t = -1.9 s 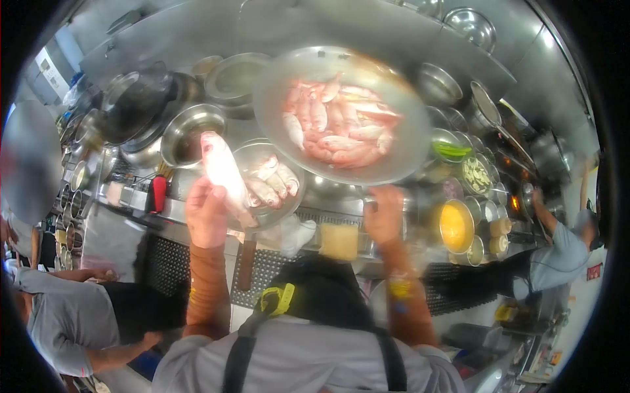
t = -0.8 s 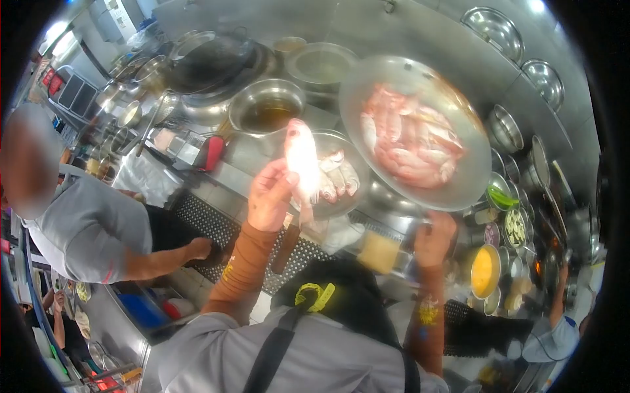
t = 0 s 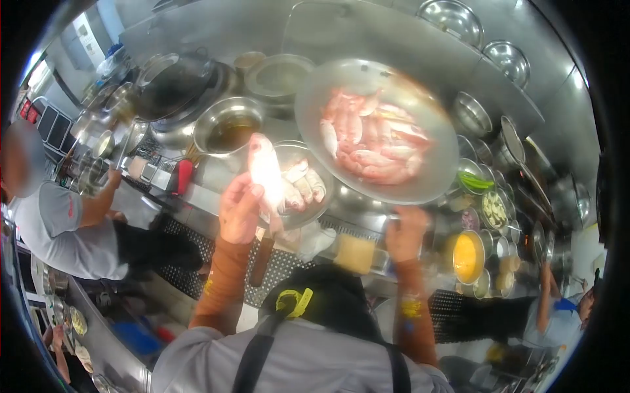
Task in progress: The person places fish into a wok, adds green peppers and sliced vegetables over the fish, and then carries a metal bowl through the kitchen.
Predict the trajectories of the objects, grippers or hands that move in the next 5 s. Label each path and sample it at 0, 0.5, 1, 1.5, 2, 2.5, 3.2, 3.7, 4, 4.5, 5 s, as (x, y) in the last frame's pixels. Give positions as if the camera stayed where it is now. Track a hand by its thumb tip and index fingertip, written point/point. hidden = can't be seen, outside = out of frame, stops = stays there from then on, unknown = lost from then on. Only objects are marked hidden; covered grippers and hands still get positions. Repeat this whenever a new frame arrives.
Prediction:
pink whole fish: (267, 178) (266, 181) (279, 175) (380, 144) (398, 142) (393, 137) stops
left hand: (258, 189)/(259, 174) (257, 191)/(260, 176) (276, 184)/(277, 170) (390, 139)/(391, 137) (420, 143)/(415, 138) (392, 104)/(395, 97) (272, 183)/(273, 181) (290, 205)/(299, 208) (296, 210)/(301, 208) (296, 209)/(304, 199) (290, 174)/(289, 164)

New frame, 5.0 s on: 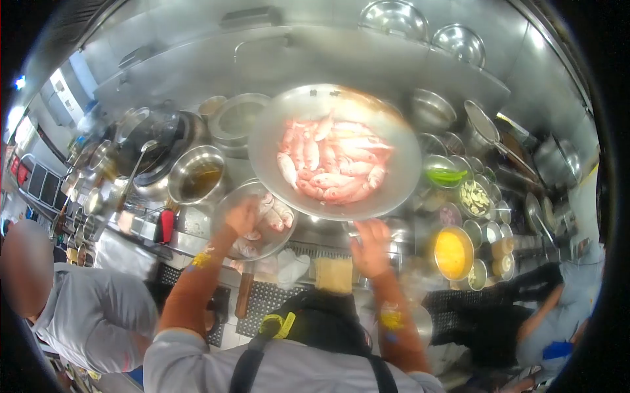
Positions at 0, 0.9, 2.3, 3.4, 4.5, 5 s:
small pink whole fish: (258, 211) (329, 125) hidden hidden hidden hidden
pale pink whole fish: hidden hidden (255, 230) (244, 209) (245, 189) (249, 156)
left hand: (255, 210)/(253, 201) (347, 110)/(347, 108) (253, 236)/(254, 232) (232, 202)/(230, 196) (235, 191)/(232, 185) (236, 157)/(234, 153)

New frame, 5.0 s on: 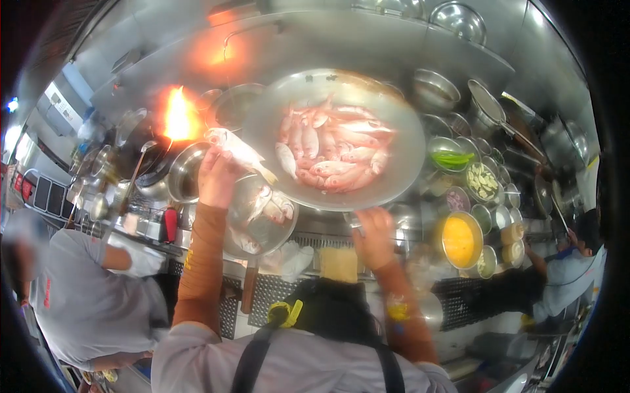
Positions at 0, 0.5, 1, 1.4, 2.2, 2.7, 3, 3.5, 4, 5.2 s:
pale pink whole fish: (239, 151) (235, 166) (237, 168) (244, 169) (309, 152) (314, 161) stops
slender pale whole fish: (244, 241) (244, 241) (244, 241) (244, 241) (244, 241) (244, 241) (244, 241) (249, 243) (250, 219) (326, 127)
left hand: (227, 154)/(224, 150) (222, 163)/(223, 160) (224, 168)/(222, 163) (233, 167)/(236, 163) (311, 146)/(312, 139) (314, 167)/(312, 159) (267, 136)/(268, 126) (253, 247)/(258, 243) (250, 226)/(237, 223) (249, 138)/(251, 137)

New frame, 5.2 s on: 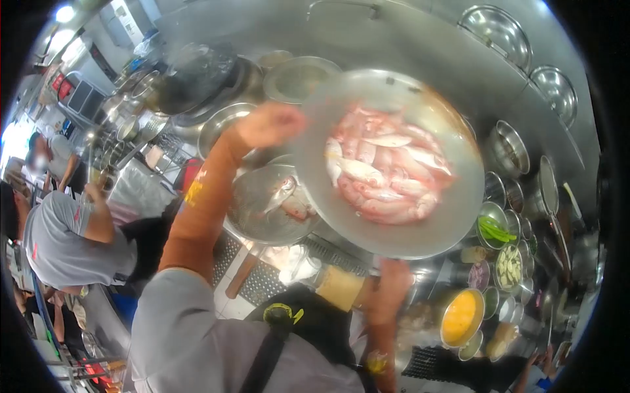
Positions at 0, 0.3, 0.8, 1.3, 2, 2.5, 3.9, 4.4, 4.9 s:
small pink whole fish: (281, 195) (281, 198) (277, 190) (363, 108) (418, 128) (415, 127) stops
left hand: (300, 131)/(303, 129) (288, 186)/(286, 185) (283, 178)/(278, 176) (358, 106)/(358, 98) (436, 133)/(431, 126) (418, 124)/(419, 117) (275, 200)/(274, 196) (299, 217)/(308, 214) (297, 207)/(295, 201)

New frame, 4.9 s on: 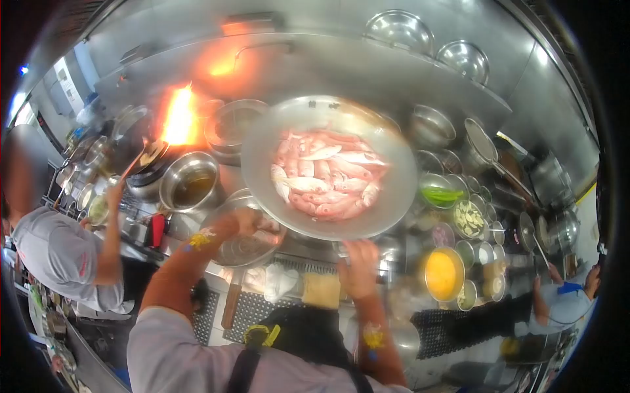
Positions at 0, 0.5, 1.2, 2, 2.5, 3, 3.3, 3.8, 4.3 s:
pink whole fish: (265, 235) (223, 173) (301, 147) stops
pink whole fish: (271, 225) (271, 225) (270, 226) (270, 226) (266, 231) (235, 209) (219, 202) (343, 197) (345, 199)
left hand: (261, 229)/(258, 224) (218, 157)/(228, 154) (313, 142)/(311, 139) (264, 230)/(266, 222) (282, 227)/(284, 215) (223, 198)/(224, 191) (208, 183)/(213, 177) (358, 185)/(368, 176) (267, 186)/(267, 174)

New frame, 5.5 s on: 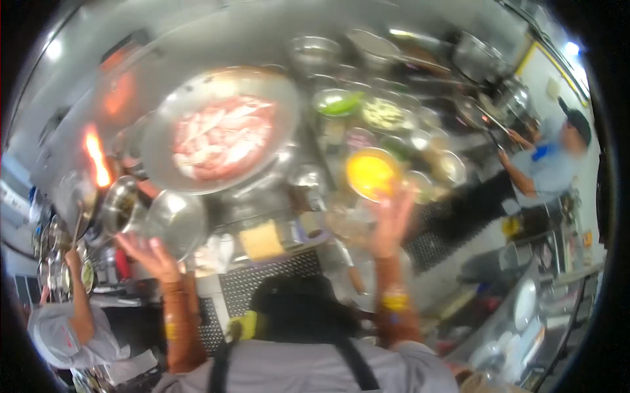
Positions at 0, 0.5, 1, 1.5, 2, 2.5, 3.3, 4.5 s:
small steel pepper bowl: (335, 102) (335, 102) (335, 102) (346, 80) (242, 151) (238, 222) (252, 238) (252, 238)
bunch of long green peppers: (341, 104) (341, 104) (341, 104) (351, 81) (248, 145) (264, 210) (250, 217) (185, 169)
left hand: (150, 238)/(120, 234) (130, 248)/(105, 251) (137, 236)/(112, 229) (139, 248)/(117, 238) (231, 171)/(221, 143) (256, 232)/(253, 196) (253, 229)/(257, 225) (196, 175)/(202, 174)
right hand: (384, 199)/(411, 182) (340, 166)/(343, 158) (353, 118)/(358, 118) (363, 91)/(364, 96) (274, 153)/(283, 166) (272, 232)/(286, 246) (281, 235)/(285, 233) (187, 157)/(176, 143)

